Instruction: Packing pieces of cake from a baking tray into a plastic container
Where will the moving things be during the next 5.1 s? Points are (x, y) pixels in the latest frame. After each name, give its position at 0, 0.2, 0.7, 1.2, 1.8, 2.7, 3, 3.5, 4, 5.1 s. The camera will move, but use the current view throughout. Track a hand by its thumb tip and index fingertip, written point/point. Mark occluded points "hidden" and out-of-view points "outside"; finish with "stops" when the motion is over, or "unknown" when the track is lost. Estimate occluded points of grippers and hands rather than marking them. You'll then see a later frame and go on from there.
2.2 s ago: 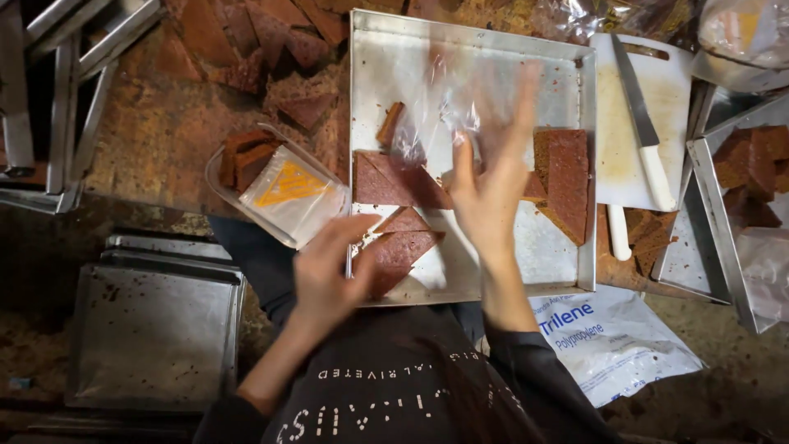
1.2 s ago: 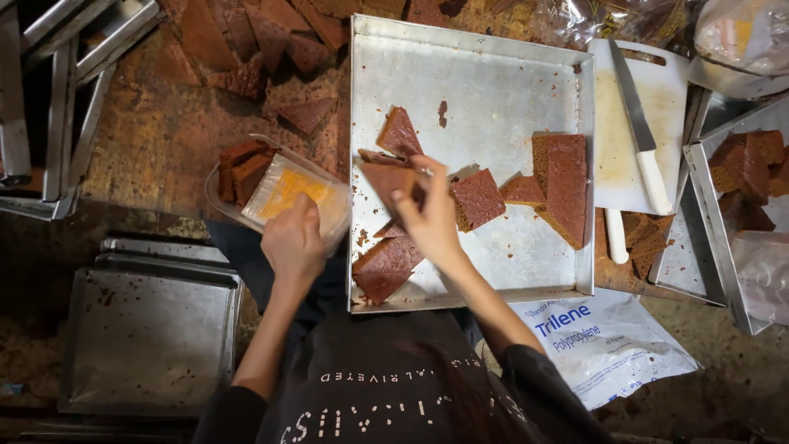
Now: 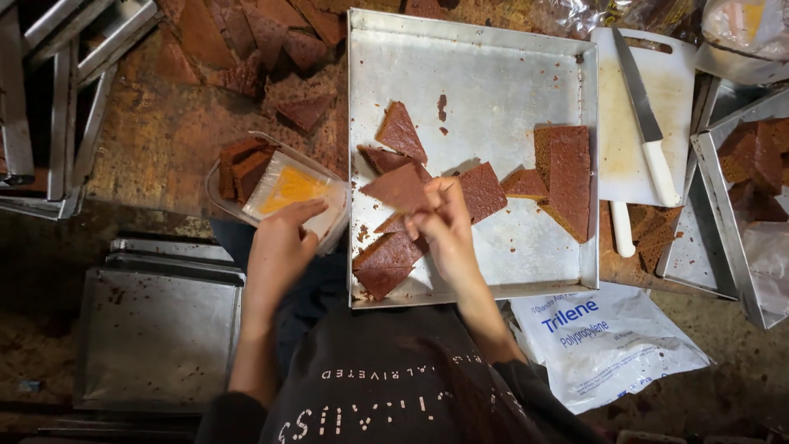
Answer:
triangular cake slice: (398, 189) (347, 219) (382, 244) hidden hidden hidden hidden hidden hidden hidden
triangular cake slice: (385, 159) (385, 159) (385, 159) (374, 162) (400, 172) hidden hidden hidden hidden hidden
triangular cake slice: (388, 257) (388, 257) (388, 257) (388, 257) (388, 257) (388, 257) (386, 252) (420, 184) (358, 208) hidden
diamond-shaped cake slice: (378, 279) (378, 279) (378, 279) (378, 279) (378, 279) (378, 279) (368, 277) (360, 218) (360, 218) (363, 203)
clear plastic bag: (293, 191) (288, 190) (384, 237) hidden hidden hidden hidden hidden hidden hidden
left hand: (313, 231)/(328, 212) (322, 218)/(329, 186) (391, 264)/(401, 241) (336, 207)/(306, 230) (308, 208)/(321, 193) (326, 203)/(322, 199) (338, 216)/(330, 215) (320, 213)/(308, 211) (323, 218)/(330, 179) (336, 218)/(328, 202)
right hand: (418, 214)/(427, 190) (366, 250)/(362, 220) (393, 212)/(383, 188) (378, 176)/(371, 148) (414, 187)/(419, 172) (400, 228)/(382, 212) (387, 295)/(359, 257) (430, 185)/(423, 161) (373, 221)/(385, 191) (362, 195)/(374, 183)

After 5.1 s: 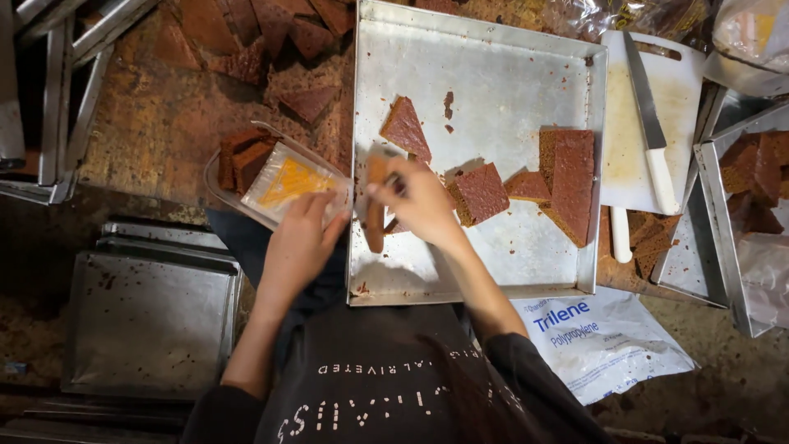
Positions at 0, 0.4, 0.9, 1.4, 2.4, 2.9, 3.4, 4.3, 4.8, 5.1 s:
triangular cake slice: (404, 127) (404, 127) (404, 127) (404, 127) (355, 209) (497, 30) hidden hidden hidden hidden
triangular cake slice: (432, 187) (432, 187) (432, 187) (432, 187) (432, 187) (432, 187) (428, 170) (368, 171) hidden hidden
small triangular cake slice: (397, 226) (397, 226) (397, 226) (397, 226) (397, 226) (397, 226) (397, 226) (397, 226) (397, 226) (415, 194)
diamond-shaped cake slice: (375, 201) (412, 158) (415, 152) (451, 136) (559, 95) stops
clear plastic bag: hidden hidden hidden (294, 181) (313, 170) (492, 32) hidden hidden hidden hidden
clear plastic bag: hidden hidden hidden hidden hidden hidden (298, 185) (373, 186) hidden hidden
left hand: (344, 214)/(336, 197) (348, 211)/(332, 203) (321, 208)/(313, 202) (328, 210)/(330, 203) (330, 207)/(345, 155) (357, 220)/(361, 201) (324, 198)/(312, 209) (383, 230)/(409, 209) (340, 214)/(328, 216) (336, 199)/(319, 210)
right hand: (372, 192)/(384, 180) (419, 212)/(439, 190) (421, 192)/(420, 172) (491, 137)/(494, 111) (359, 233)/(351, 194) (476, 154)/(499, 98) (407, 203)/(426, 186) (396, 201)/(405, 184) (421, 186)/(438, 162) (408, 206)/(412, 194)

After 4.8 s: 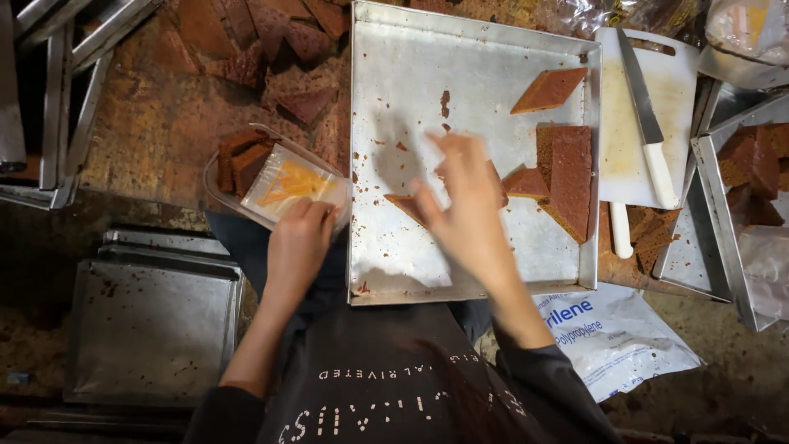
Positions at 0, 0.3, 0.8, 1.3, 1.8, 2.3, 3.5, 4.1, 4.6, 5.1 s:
small triangular cake slice: (404, 206) (409, 189) (431, 190) (430, 205) hidden hidden hidden hidden hidden hidden
square cake piece: (482, 185) (482, 185) (482, 185) (482, 185) (477, 180) (488, 162) (418, 190) hidden hidden hidden
triangular cake slice: hidden hidden hidden hidden hidden (475, 204) (475, 204) (475, 204) (462, 189) (486, 196)
clear plastic bag: hidden hidden hidden hidden hidden (298, 181) (394, 178) hidden hidden hidden
left hand: (336, 213)/(324, 215) (332, 198)/(315, 209) (321, 209)/(312, 206) (328, 202)/(328, 195) (325, 204)/(327, 196) (327, 200)/(335, 181) (410, 207)/(443, 193) (350, 205)/(348, 191) (341, 202)/(315, 221) (322, 213)/(328, 200)
right hand: (415, 181)/(431, 156) (404, 204)/(408, 191) (436, 204)/(449, 197) (447, 209)/(441, 201) (434, 209)/(450, 188) (501, 184)/(517, 172) (421, 211)/(433, 200) (517, 170)/(549, 131) (459, 209)/(467, 183) (472, 211)/(493, 202)

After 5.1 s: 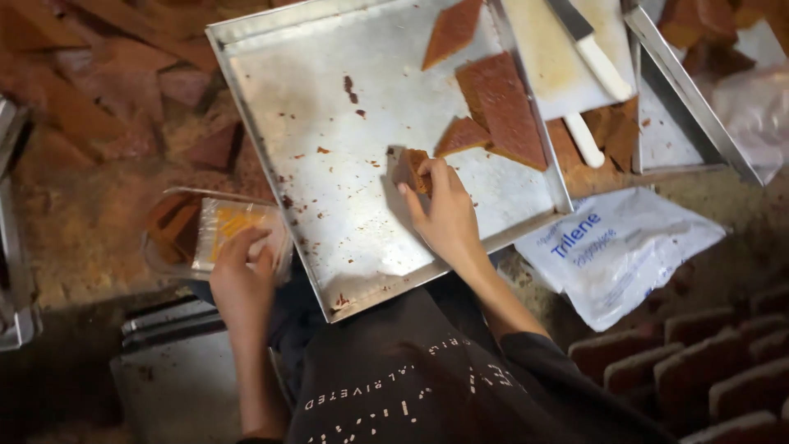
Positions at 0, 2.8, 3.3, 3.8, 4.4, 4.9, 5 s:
square metal baking tray: (394, 133) (396, 133) (387, 133) (395, 137) (383, 161) stops
diamond-shaped cake slice: (452, 30) hidden hidden hidden (442, 103) (387, 197) (362, 204)
large cake slab: (503, 106) hidden hidden hidden (434, 103) stops
left hand: (266, 249)/(264, 235) (418, 273)/(446, 263) (415, 277)/(445, 263) (425, 283)/(443, 266) (278, 254)/(275, 250) (282, 238)/(274, 244) (282, 237)/(271, 246)
right hand: (405, 191)/(421, 173) (458, 94)/(474, 104) (435, 74)/(452, 90) unknown

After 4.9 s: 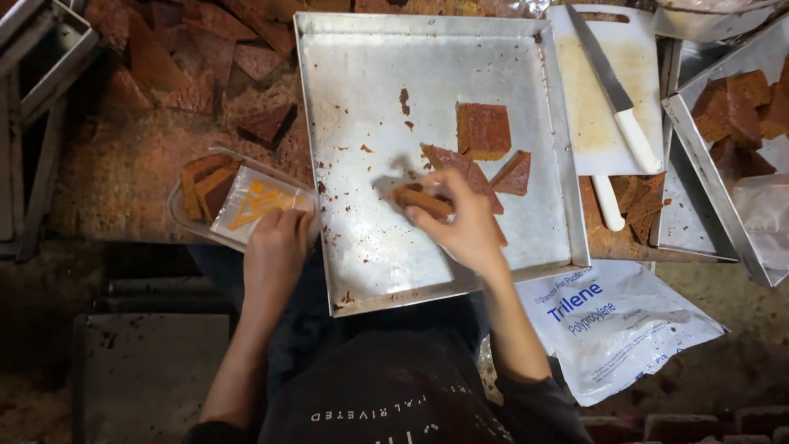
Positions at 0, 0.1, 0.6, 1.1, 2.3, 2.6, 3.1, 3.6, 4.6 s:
diamond-shaped cake slice: (423, 201) (393, 204) (355, 196) stops
large cake slab: (483, 130) (483, 130) (483, 130) (483, 130) (483, 130) (483, 130) (483, 130) (483, 130) (434, 158)
triangular cake slice: (444, 160) (444, 160) (439, 160) (441, 162) (412, 195) (393, 202) (332, 235) (394, 150) hidden
clear plastic bag: hidden hidden hidden hidden hidden (255, 205) (274, 200) (387, 178) hidden
left hand: (310, 219)/(299, 222) (310, 217)/(296, 225) (292, 218)/(286, 226) (291, 226)/(288, 224) (280, 235)/(290, 208) (273, 237)/(285, 203) (322, 227)/(329, 192) (338, 273)/(343, 256) (302, 227)/(297, 225)
right hand: (409, 213)/(423, 184) (383, 225)/(393, 187) (431, 181)/(445, 149) (434, 178)/(451, 154) (428, 213)/(428, 190) (407, 232)/(413, 200) (347, 251)/(336, 239) (423, 227)/(414, 169) (420, 180)/(436, 179)

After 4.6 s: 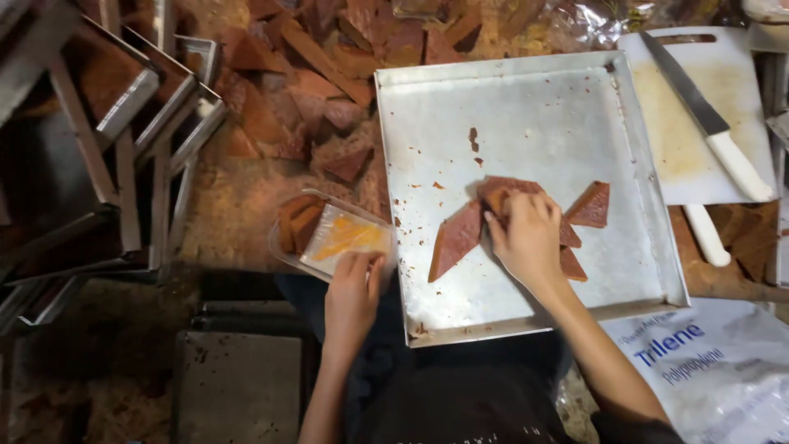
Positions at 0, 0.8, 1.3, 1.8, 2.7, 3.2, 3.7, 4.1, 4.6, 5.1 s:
diamond-shaped cake slice: (456, 239) (456, 239) (456, 239) (456, 239) (456, 239) (456, 239) (456, 225) (471, 226) stops
large cake slab: (508, 194) (497, 207) stops
triangular cake slice: (505, 201) (496, 219) (488, 232) (461, 262) (429, 253) hidden hidden hidden hidden hidden
clear plastic bag: hidden hidden hidden (341, 242) (426, 256) hidden hidden hidden hidden hidden
left hand: (380, 260)/(374, 258) (352, 261)/(348, 270) (365, 265)/(376, 243) (382, 260)/(395, 241) (438, 311)/(464, 288) (386, 254)/(379, 245) (365, 250)/(356, 263) (372, 263)/(365, 259) stops
right hand: (490, 212)/(508, 212) (504, 235)/(519, 219) (501, 257)/(508, 228) (474, 289)/(484, 255) (458, 283)/(459, 267) (458, 242)/(460, 200) (417, 272)/(432, 255) (471, 263)/(471, 232) stops

